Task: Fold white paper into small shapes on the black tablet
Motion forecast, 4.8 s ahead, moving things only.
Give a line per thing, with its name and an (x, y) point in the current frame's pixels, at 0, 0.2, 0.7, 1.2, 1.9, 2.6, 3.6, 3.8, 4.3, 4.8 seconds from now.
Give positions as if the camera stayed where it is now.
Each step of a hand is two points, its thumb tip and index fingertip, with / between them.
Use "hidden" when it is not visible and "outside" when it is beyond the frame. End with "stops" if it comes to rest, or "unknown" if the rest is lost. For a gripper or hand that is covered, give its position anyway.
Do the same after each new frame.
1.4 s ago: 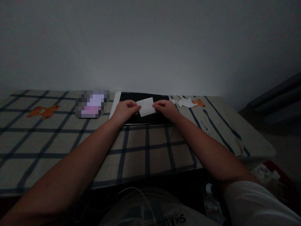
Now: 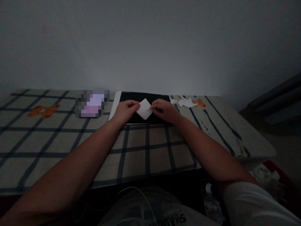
folded white paper: (145, 109) (145, 110) (145, 111) (145, 111) (146, 114) (146, 115) stops
left hand: (141, 106)/(141, 105) (142, 107)/(143, 104) (144, 108)/(144, 104) (143, 108)/(145, 104) (145, 110)/(146, 106) (145, 111)/(146, 107) (146, 111)/(147, 109) (146, 110)/(146, 108) (146, 112)/(145, 112) (147, 112)/(147, 110)

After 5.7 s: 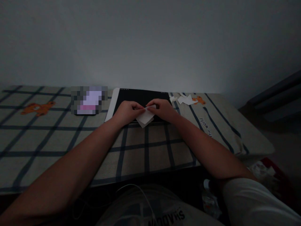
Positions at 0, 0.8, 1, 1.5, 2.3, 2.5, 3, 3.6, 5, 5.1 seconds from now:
folded white paper: (145, 117) (146, 118) (146, 118) (145, 118) (148, 118) (148, 115) (145, 104) (149, 103) stops
left hand: (146, 111)/(143, 111) (146, 112)/(143, 115) (146, 112)/(143, 116) (146, 111)/(145, 114) (146, 112)/(145, 115) (143, 112)/(142, 115) (139, 105)/(139, 104) (139, 103)/(143, 100) (147, 118)/(148, 110) (147, 119)/(148, 110)
right hand: (149, 109)/(146, 108) (150, 110)/(145, 107) (150, 110)/(146, 108) (147, 111)/(145, 107) (151, 114)/(143, 109) (152, 111)/(145, 103) (150, 101)/(151, 99) (155, 102)/(151, 101) (155, 102)/(156, 104) (155, 102)/(156, 104)

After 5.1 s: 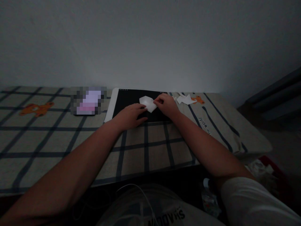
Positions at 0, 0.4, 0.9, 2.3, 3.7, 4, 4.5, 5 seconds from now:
left hand: (147, 119)/(147, 110) (148, 121)/(148, 111) (150, 125)/(150, 111) (151, 125)/(150, 111) (151, 124)/(147, 108) (147, 125)/(149, 112) (150, 128)/(151, 112) (150, 128)/(151, 112)
right hand: (155, 102)/(155, 104) (156, 101)/(153, 103) (157, 106)/(156, 107) (160, 111)/(157, 113) (155, 112)/(152, 113) stops

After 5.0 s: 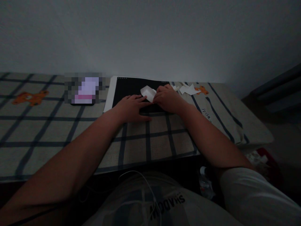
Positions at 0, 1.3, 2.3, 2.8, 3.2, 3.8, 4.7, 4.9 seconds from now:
left hand: (151, 119)/(151, 103) (154, 115)/(150, 100) (152, 114)/(150, 100) (153, 116)/(151, 100) (152, 115)/(151, 99) (152, 115)/(151, 100) (149, 113)/(149, 101) (148, 112)/(149, 101)
right hand: (157, 101)/(154, 103) (153, 106)/(152, 105) (158, 88)/(152, 86) (151, 93)/(146, 87) (150, 98)/(145, 94) (153, 96)/(146, 91) (152, 100)/(145, 94) (152, 100)/(145, 95)

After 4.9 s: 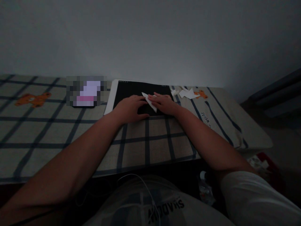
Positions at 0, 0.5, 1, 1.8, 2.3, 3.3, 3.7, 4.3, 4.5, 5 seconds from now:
left hand: (148, 115)/(149, 104) (150, 117)/(150, 104) (147, 108)/(146, 105) (148, 109)/(146, 105) (151, 112)/(151, 108) (145, 111)/(146, 112) (145, 112)/(146, 114) (146, 108)/(145, 107) (147, 109)/(150, 106) (148, 109)/(149, 107)
right hand: (152, 103)/(145, 98) (152, 101)/(147, 98) (151, 106)/(147, 104) (152, 107)/(148, 104) (152, 106)/(148, 104) (152, 106)/(147, 105) (152, 108)/(147, 105) (153, 106)/(149, 105) (153, 106)/(149, 106) (151, 103)/(147, 104)

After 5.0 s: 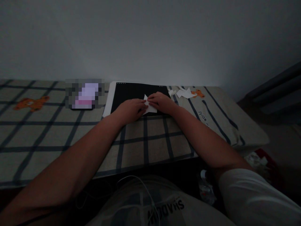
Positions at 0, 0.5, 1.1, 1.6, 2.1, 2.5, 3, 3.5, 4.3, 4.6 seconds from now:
folded white paper: (149, 106) (149, 108) (147, 105) (146, 107) (146, 105) (145, 104) stops
left hand: (146, 110)/(147, 108) (146, 109)/(147, 108) (146, 112)/(146, 103) (139, 110)/(143, 108) (145, 109)/(144, 107) (145, 110)/(144, 102) (145, 109)/(144, 103) (145, 110)/(140, 103) stops
right hand: (149, 103)/(146, 105) (149, 103)/(142, 97) (147, 110)/(143, 99) (151, 104)/(150, 104) (149, 105)/(147, 107) stops

